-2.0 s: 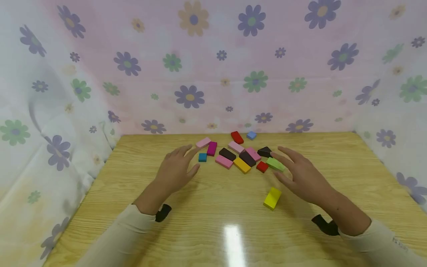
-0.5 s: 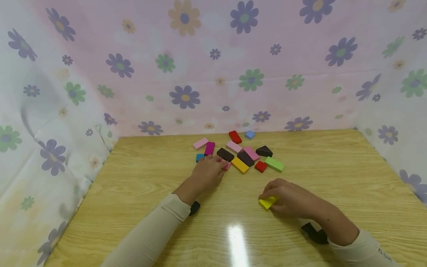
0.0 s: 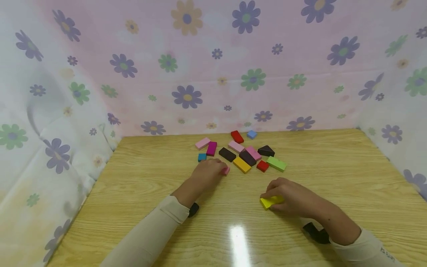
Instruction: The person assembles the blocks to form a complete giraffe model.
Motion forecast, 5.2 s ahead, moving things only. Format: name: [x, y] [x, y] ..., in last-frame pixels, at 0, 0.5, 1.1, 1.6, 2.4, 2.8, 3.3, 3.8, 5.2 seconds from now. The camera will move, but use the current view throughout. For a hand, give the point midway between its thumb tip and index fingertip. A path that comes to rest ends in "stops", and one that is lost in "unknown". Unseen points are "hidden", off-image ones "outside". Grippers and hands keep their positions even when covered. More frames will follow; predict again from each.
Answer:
pink rectangular block: [225, 170] [222, 179] [219, 197] [219, 199] stops
yellow rectangular block: [271, 201] [270, 201] [270, 201] [270, 201] [264, 201] [252, 202] [235, 210] [232, 200] [217, 191]
left hand: [229, 171] [225, 181] [223, 199] [222, 203] stops
right hand: [270, 205] [270, 205] [270, 205] [269, 205] [265, 203] [254, 204] [238, 214] [235, 205] [223, 187]

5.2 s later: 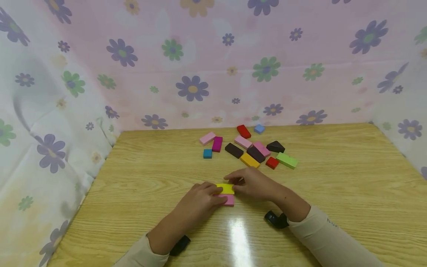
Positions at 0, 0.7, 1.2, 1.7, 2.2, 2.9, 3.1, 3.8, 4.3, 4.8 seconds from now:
pink rectangular block: [228, 200] [230, 213] stops
yellow rectangular block: [225, 189] [226, 200] stops
orange rectangular block: [250, 161] [250, 161] [249, 161] [249, 165] [249, 170] [252, 192] [249, 197] [246, 202] stops
left hand: [229, 203] [228, 216] stops
right hand: [232, 185] [234, 195] [254, 169] [255, 173] [255, 176] [257, 198] [256, 202] [252, 206] stops

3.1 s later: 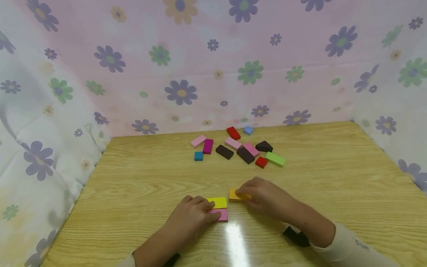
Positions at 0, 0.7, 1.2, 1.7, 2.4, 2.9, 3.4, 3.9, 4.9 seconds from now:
light green rectangular block: [276, 159] [276, 159] [276, 159] [276, 159] [275, 159] [275, 159] [275, 159] [276, 161] [244, 188]
right hand: [246, 201] [242, 204] [242, 205] [242, 205] [264, 170] [278, 163] [279, 165] [281, 165] [250, 194]

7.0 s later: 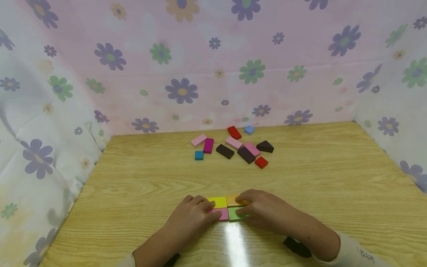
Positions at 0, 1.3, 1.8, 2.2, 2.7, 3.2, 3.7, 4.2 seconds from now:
dark brown rectangular block: [246, 155] [246, 155] [245, 157] [247, 166] [252, 179] [256, 205] [253, 234] [252, 239]
right hand: [245, 220] [251, 158] [250, 159] [250, 168] [255, 182] [258, 209] [252, 240] [252, 246]

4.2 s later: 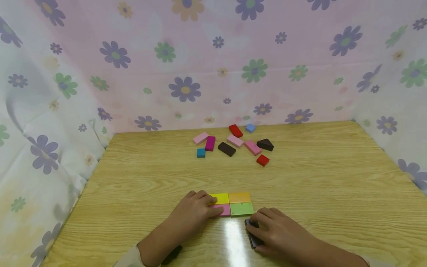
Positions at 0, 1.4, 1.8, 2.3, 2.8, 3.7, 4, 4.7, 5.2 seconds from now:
dark brown rectangular block: [254, 234] [247, 217] stops
pink rectangular block: [253, 148] [253, 148] [253, 148] [251, 146] [251, 147] [247, 151] [244, 176] [233, 227] [229, 241]
right hand: [253, 241] [258, 180] [256, 152] [253, 149] [253, 148] [250, 156] [247, 180] [233, 234] [237, 251]

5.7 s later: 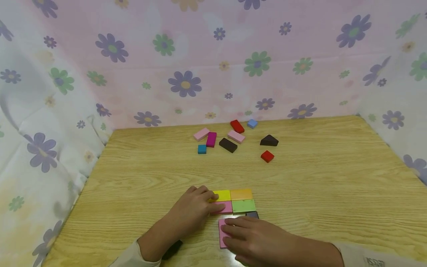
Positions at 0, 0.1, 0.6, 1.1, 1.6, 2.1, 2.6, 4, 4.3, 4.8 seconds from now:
pink rectangular block: [224, 233] [222, 232] [216, 227] stops
red square block: [267, 156] [267, 156] [267, 156] [267, 156] [267, 156] [267, 156] [267, 156] [268, 159] [268, 163] [265, 169]
right hand: [234, 251] [232, 251] [227, 246] [227, 245] [228, 245] [230, 245] [249, 198] [272, 163] [272, 168] [271, 173]

